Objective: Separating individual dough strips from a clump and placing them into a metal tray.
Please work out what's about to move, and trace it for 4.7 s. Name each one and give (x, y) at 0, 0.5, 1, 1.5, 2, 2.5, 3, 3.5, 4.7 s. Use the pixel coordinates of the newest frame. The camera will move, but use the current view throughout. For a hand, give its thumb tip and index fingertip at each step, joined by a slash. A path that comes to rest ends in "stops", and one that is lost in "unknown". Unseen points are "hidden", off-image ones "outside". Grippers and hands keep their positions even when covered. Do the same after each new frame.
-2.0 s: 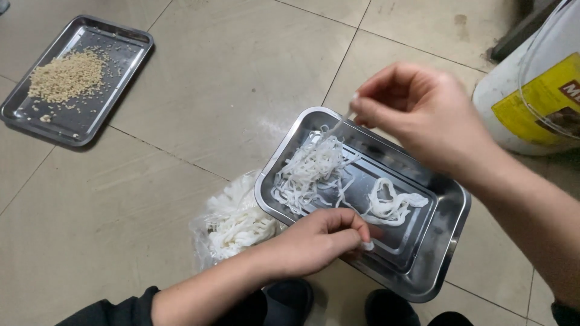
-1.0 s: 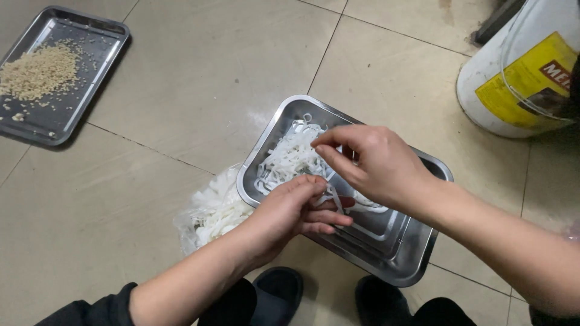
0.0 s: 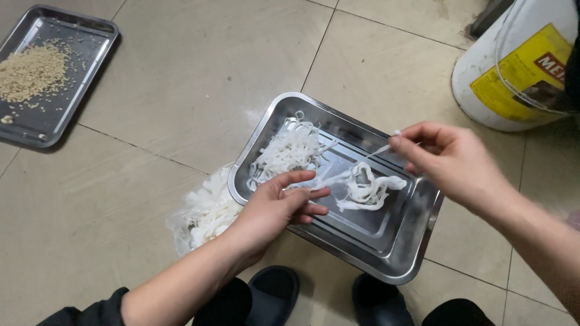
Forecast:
white dough strip: (317, 185) (304, 180) (204, 149) (234, 154) (282, 188) (287, 185) (301, 189) (320, 191) (248, 149)
thin white dough strip: (376, 152) (418, 142) (473, 138) (429, 107) hidden hidden hidden hidden hidden
left hand: (309, 190)/(315, 177) (275, 189)/(288, 173) (180, 156)/(196, 131) (200, 149)/(217, 132) (263, 174)/(281, 163) (264, 173)/(284, 154) (277, 189)/(293, 156) (309, 188)/(310, 194) (197, 125)/(206, 155)
right hand: (393, 143)/(391, 146) (472, 113)/(472, 120) (494, 116)/(494, 122) (482, 54)/(485, 44) (308, 133)/(295, 124) (319, 143)/(295, 131) (319, 191)/(311, 187) (331, 188)/(322, 191) (467, 132)/(464, 133)

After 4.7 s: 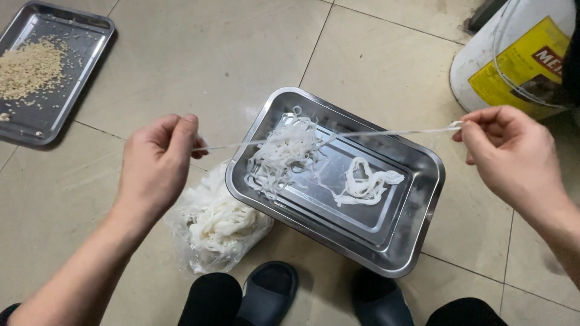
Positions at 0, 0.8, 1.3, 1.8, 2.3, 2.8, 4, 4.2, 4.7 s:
clump of white dough strips: (366, 183) (366, 183) (366, 183) (366, 183) (359, 184) (361, 184) (378, 166) (372, 175) (374, 185)
white dough strip: (245, 144) (239, 126) (286, 134) hidden hidden hidden hidden hidden hidden
thin white dough strip: (394, 133) (364, 114) (298, 120) hidden hidden hidden hidden hidden hidden
left hand: (193, 120)/(203, 150) (226, 112)/(250, 121) (265, 141)/(287, 126) (268, 148)/(291, 135) (244, 165)/(247, 164) (276, 187)/(272, 168) (350, 193)/(355, 190) (324, 176)/(328, 182) (304, 155)/(311, 162)
right hand: (464, 125)/(460, 127) (404, 87)/(401, 83) (310, 119)/(300, 111) (328, 120)/(307, 114) (371, 179)/(369, 175) (375, 187)/(376, 182) (405, 162)/(394, 149) (414, 169)/(406, 162) (411, 202)/(398, 203)

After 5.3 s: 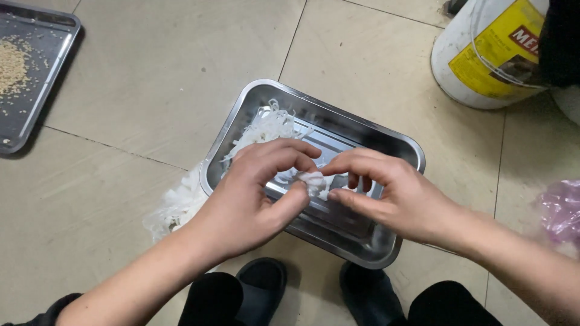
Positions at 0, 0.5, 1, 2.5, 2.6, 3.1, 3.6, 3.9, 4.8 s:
clump of white dough strips: (314, 183) (332, 191) (346, 184) (345, 180) (344, 179) (352, 174) (369, 186) (365, 171) (331, 171)
thin white dough strip: hidden hidden hidden hidden hidden (250, 140) (190, 113) (121, 79) (256, 144)
left hand: (304, 186)/(314, 182) (305, 168)/(306, 174) (251, 161)/(258, 142) (336, 195)/(333, 200) (322, 181)/(322, 189) (219, 125)/(245, 134) (133, 83)/(146, 87) (78, 57)/(97, 62) (270, 161)/(258, 151)
right hand: (334, 195)/(322, 176) (348, 199)/(338, 193) (379, 182)/(372, 177) (362, 194)/(352, 168) (369, 189)/(356, 166) (398, 183)/(390, 169) (430, 179)/(424, 179) (425, 176)/(419, 176) (338, 173)/(334, 170)

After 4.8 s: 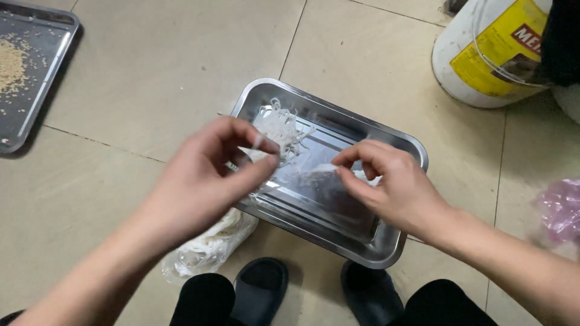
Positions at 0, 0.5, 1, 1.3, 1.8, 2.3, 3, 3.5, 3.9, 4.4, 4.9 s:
clump of white dough strips: (333, 172) (344, 173) (368, 173) (366, 173) (368, 171) (365, 169) (351, 177) (371, 171) (370, 172) (350, 179) (313, 182)
thin white dough strip: (258, 145) (293, 182) (232, 135) (241, 142) hidden hidden hidden hidden hidden hidden hidden
long white dough strip: hidden hidden hidden hidden hidden hidden hidden (284, 160) (208, 147) (217, 160) (290, 185)
left hand: (273, 162)/(260, 151) (309, 201)/(291, 183) (253, 143)/(237, 135) (236, 161)/(251, 136) (219, 142)/(252, 120) (309, 182)/(305, 179) (340, 195)/(334, 200) (258, 154)/(263, 158) (184, 118)/(185, 125) (213, 127)/(219, 134) (294, 200)/(287, 181)
right hand: (340, 173)/(336, 170) (360, 179)/(356, 174) (391, 189)/(386, 185) (381, 187)/(376, 180) (386, 173)/(376, 163) (379, 183)/(371, 161) (367, 188)/(361, 166) (408, 169)/(400, 164) (445, 167)/(431, 167) (409, 161)/(391, 162) (327, 198)/(330, 191)

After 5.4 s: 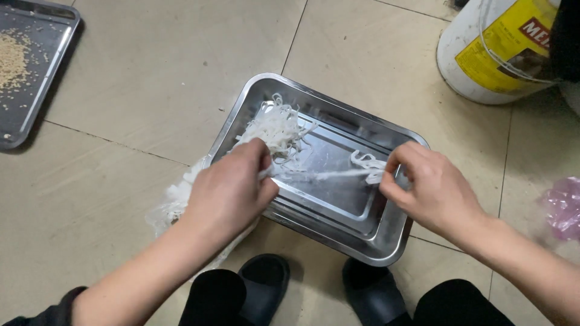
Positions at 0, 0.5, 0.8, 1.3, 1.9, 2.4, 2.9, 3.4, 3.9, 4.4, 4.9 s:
long white dough strip: (276, 173) (238, 157) (273, 185) (293, 176) (317, 190) (326, 186) (328, 192) (313, 163) (297, 149) (309, 161) (323, 188)
left hand: (264, 184)/(262, 171) (252, 165)/(240, 155) (289, 175)/(272, 168) (288, 176)/(300, 163) (310, 191)/(324, 170) (325, 189)/(324, 194) (319, 195)/(317, 202) (251, 162)/(266, 165) (151, 133)/(159, 137) (146, 128)/(148, 131) (290, 198)/(284, 179)
right hand: (386, 178)/(393, 178) (384, 187)/(384, 173) (390, 172)/(373, 163) (381, 175)/(386, 163) (336, 189)/(326, 195) (334, 191)/(332, 199) (335, 193)/(335, 201) (385, 166)/(380, 173) (458, 131)/(441, 132) (469, 116)/(476, 130) (349, 182)/(356, 161)

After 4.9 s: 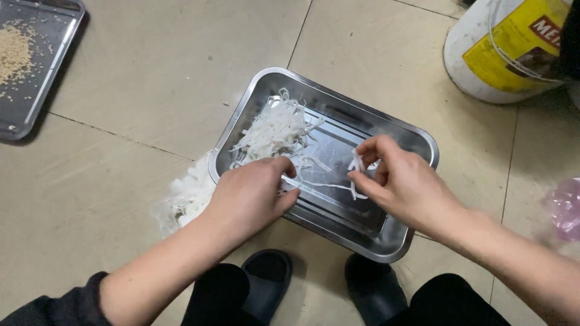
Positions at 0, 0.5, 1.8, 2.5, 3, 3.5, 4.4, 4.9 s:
clump of white dough strips: (380, 162) (380, 162) (380, 162) (380, 162) (380, 162) (380, 164) (382, 161) (353, 175)
long white dough strip: (326, 185) (307, 182) (407, 128) (294, 101) hidden hidden hidden hidden
left hand: (293, 194)/(288, 175) (290, 186)/(281, 187) (212, 131)/(209, 131) (230, 145)/(264, 126) (239, 149)/(263, 136) (214, 162)/(208, 148) (292, 167)/(296, 171) (349, 178)/(347, 191)
right hand: (353, 179)/(360, 158) (326, 187)/(331, 182) (425, 113)/(432, 106) (299, 95)/(293, 93) (347, 107)/(337, 101) (389, 185)/(398, 169) (395, 172)/(390, 160) (365, 178)/(354, 175)

